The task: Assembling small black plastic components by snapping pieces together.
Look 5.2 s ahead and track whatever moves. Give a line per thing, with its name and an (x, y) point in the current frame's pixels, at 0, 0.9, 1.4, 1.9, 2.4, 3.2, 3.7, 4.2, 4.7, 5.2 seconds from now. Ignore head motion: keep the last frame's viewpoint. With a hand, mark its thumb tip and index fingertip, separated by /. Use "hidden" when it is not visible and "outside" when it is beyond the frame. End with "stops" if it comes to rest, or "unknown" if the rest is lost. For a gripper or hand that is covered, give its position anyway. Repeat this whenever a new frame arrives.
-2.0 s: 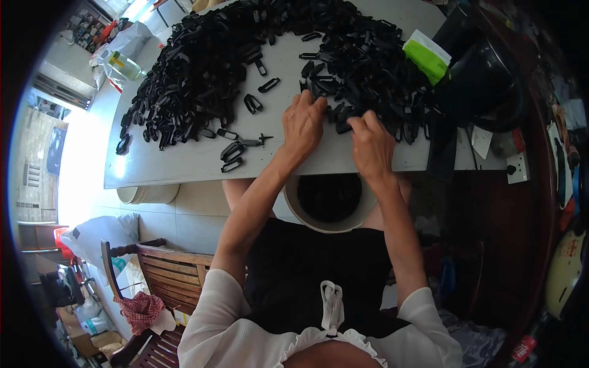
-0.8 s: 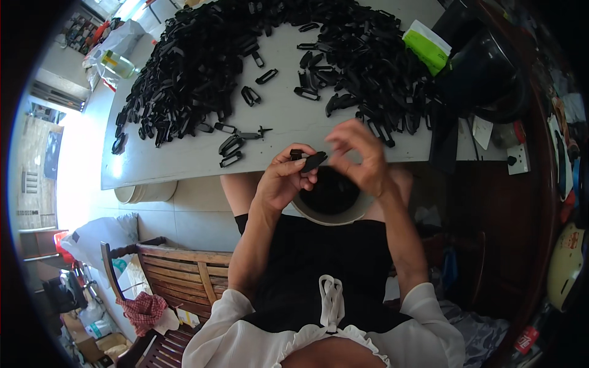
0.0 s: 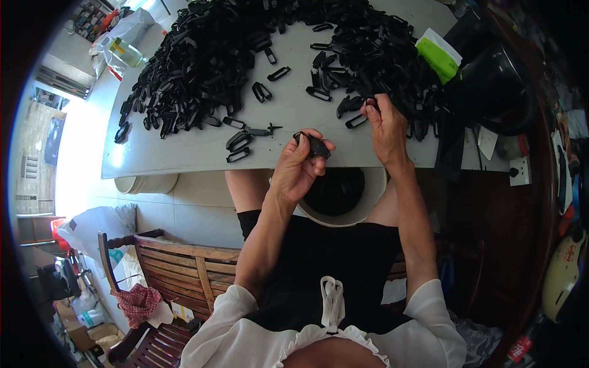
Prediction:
black plastic clip cover: (318, 146) (320, 160) (327, 158) (341, 166) hidden hidden hidden hidden hidden hidden
black plastic clip cover: (299, 138) (302, 146) (313, 141) (317, 161) (308, 159) (319, 158) (324, 160) (324, 165) (336, 179) hidden
black plastic clip frame: (372, 103) (336, 152) (340, 156) (348, 172) hidden hidden hidden hidden hidden hidden
black plastic clip frame: (356, 121) (356, 121) (356, 121) (356, 121) (355, 120) (337, 162) (336, 157) (337, 169) (339, 182) hidden
left hand: (300, 132)/(315, 134) (319, 138)/(319, 148) (335, 140)/(333, 141) (338, 166)/(343, 154) (299, 146)/(319, 153) (314, 149)/(327, 155) (318, 153)/(329, 157) (319, 155)/(325, 169) (328, 169)/(345, 166) (304, 79)/(317, 73)
right hand: (365, 108)/(366, 99) (338, 157)/(346, 159) (339, 162)/(342, 158) (357, 162)/(337, 161) (357, 129)/(357, 128) (344, 152)/(333, 152) (335, 159)/(339, 151) (334, 167)/(339, 172) (336, 192)/(330, 182) (322, 116)/(324, 111)

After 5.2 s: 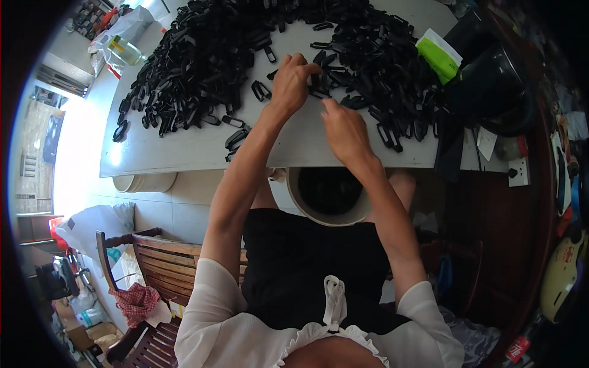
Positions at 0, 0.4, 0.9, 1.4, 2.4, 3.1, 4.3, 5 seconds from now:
black plastic clip cover: hidden (291, 79) (302, 133) (314, 141) (350, 177) hidden hidden hidden
black plastic clip frame: (318, 93) (321, 102) (330, 133) (323, 141) (351, 181) hidden hidden hidden
bunch of black plastic clip parts: hidden hidden hidden hidden hidden hidden (263, 22) (299, 64)
left hand: (305, 78)/(318, 72) (295, 85)/(294, 77) (295, 121)/(308, 133) (310, 133)/(312, 148) (283, 150)/(281, 131) (326, 162)/(327, 156) (280, 26)/(272, 16) (315, 76)/(319, 60)
right hand: (323, 116)/(324, 110) (315, 115)/(320, 112) (324, 137)/(332, 133) (332, 148)/(337, 149) (348, 184)/(353, 189) (351, 179)/(355, 173) (346, 195)/(343, 182) (341, 203)/(340, 188)

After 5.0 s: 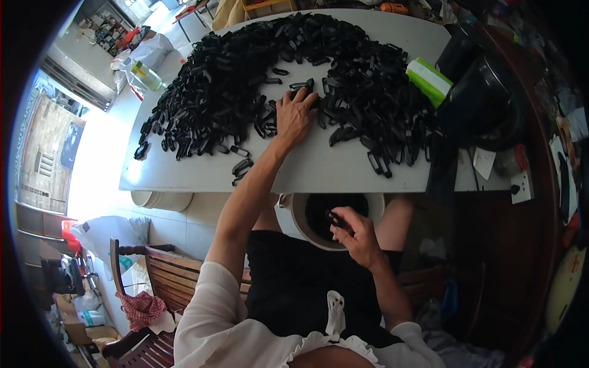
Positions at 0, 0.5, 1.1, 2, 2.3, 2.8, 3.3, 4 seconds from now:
black plastic clip frame: (338, 221) (347, 199) (352, 190) (355, 184) (361, 190) (351, 204) (337, 202) hidden
bunch of black plastic clip parts: (299, 99) (310, 131) (305, 136) (300, 136) stops
black plastic clip cover: hidden hidden hidden (328, 181) (325, 182) (329, 204) (323, 204) (327, 210)
left hand: (314, 109)/(316, 94) (322, 151)/(330, 132) (323, 151)/(327, 140) (319, 168)/(333, 173) (311, 171)/(335, 180) (328, 190)/(336, 179) (315, 186)/(334, 195) (324, 192)/(333, 204)
right hand: (333, 227)/(332, 213) (343, 208)/(343, 196) (348, 196)/(348, 188) (358, 187)/(348, 188) (354, 191)/(353, 195) (348, 202)/(350, 199) (335, 205)/(344, 206) (340, 216)/(342, 216)

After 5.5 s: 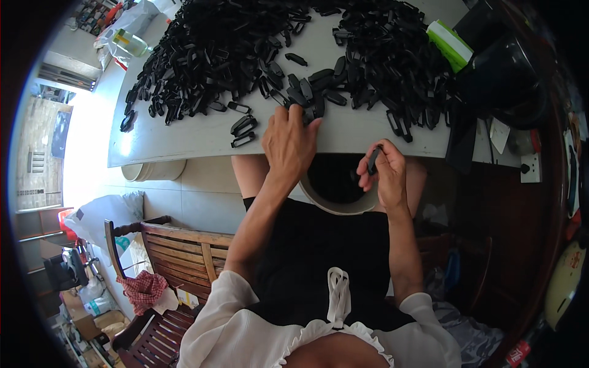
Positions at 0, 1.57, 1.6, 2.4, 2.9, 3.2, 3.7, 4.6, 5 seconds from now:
black plastic clip frame: (373, 161) (353, 162) (352, 163) hidden hidden hidden hidden hidden hidden
black plastic clip cover: (335, 98) (335, 98) (335, 98) (335, 98) (335, 114) (333, 111) (333, 115) (330, 163) (337, 162)
black plastic clip frame: (394, 123) (394, 123) (394, 123) (394, 123) (393, 117) (384, 113) (385, 131) (372, 154) (352, 160)
left hand: (317, 125)/(306, 116) (339, 147)/(348, 169) (339, 147)/(348, 168) (339, 123)/(341, 104) (338, 124)/(338, 106) (329, 117)/(337, 101) (325, 103)/(336, 99) (315, 134)/(336, 140) (326, 131)/(340, 130)
right hand: (380, 146)/(370, 155) (358, 164)/(365, 166) (358, 166)/(364, 168) (356, 186)/(366, 185) (390, 126)/(397, 127) (384, 119)/(390, 117) (373, 134)/(374, 131) (364, 152)/(370, 148) (350, 163)/(356, 162)

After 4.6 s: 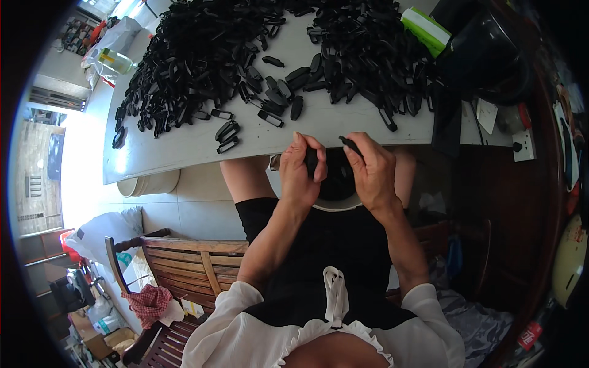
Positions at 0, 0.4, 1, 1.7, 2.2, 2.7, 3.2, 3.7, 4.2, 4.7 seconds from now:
black plastic clip cover: (311, 160) (318, 158) (322, 164) (338, 167) hidden hidden hidden hidden hidden hidden
black plastic clip frame: (350, 145) (331, 155) (331, 168) (341, 171) hidden hidden hidden hidden hidden hidden
black plastic clip cover: (296, 108) (296, 108) (296, 108) (298, 103) (264, 147) (252, 160) (267, 155) (271, 151) (290, 156) (322, 172)
black plastic clip frame: (270, 118) (270, 118) (270, 118) (270, 118) (270, 118) (257, 126) (287, 145) (292, 145) (302, 159) (329, 172)
left hand: (295, 133)/(316, 137) (305, 129)/(319, 127) (305, 140)/(321, 140) (309, 112)/(295, 106) (269, 145)/(266, 140) (251, 148)/(265, 151) (260, 144)/(280, 151) (269, 144)/(285, 146) (278, 145)/(295, 145) (273, 127)/(273, 114)
right hand: (344, 146)/(350, 141) (332, 158)/(339, 157) (335, 177)/(325, 159) (337, 174)/(345, 173) (301, 130)/(288, 126) (265, 127)/(255, 121) (292, 147)/(290, 141) (293, 147)/(295, 144) (300, 174)/(299, 151) (322, 175)/(334, 175)

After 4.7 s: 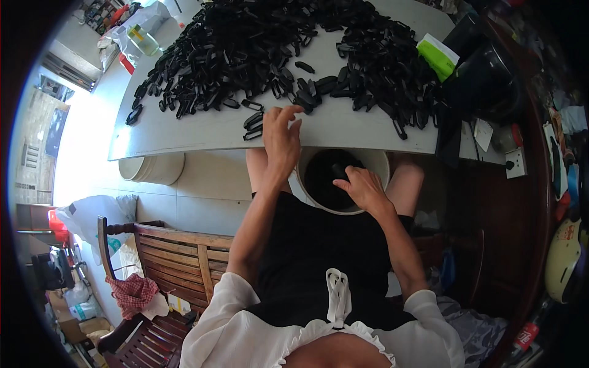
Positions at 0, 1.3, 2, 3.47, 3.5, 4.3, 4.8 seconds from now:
black plastic clip cover: hidden (286, 111) (338, 167) (331, 167) (331, 168) (340, 178) hidden
black plastic clip frame: hidden (291, 100) (368, 157) (338, 166) (336, 168) (343, 179) hidden
black plastic clip cover: hidden hidden hidden (304, 98) (304, 98) (304, 98) (309, 115)
left hand: (299, 124)/(302, 112) (282, 118)/(286, 105) (328, 156)/(346, 162) (327, 158)/(336, 168) (327, 159)/(336, 167) (309, 122)/(314, 107) (309, 125)/(305, 113)
right hand: (336, 176)/(347, 177) (290, 89)/(295, 88) (366, 162)/(362, 157) (343, 171)/(349, 174) (343, 173)/(349, 175) (341, 181)/(353, 185) (340, 103)/(340, 97)

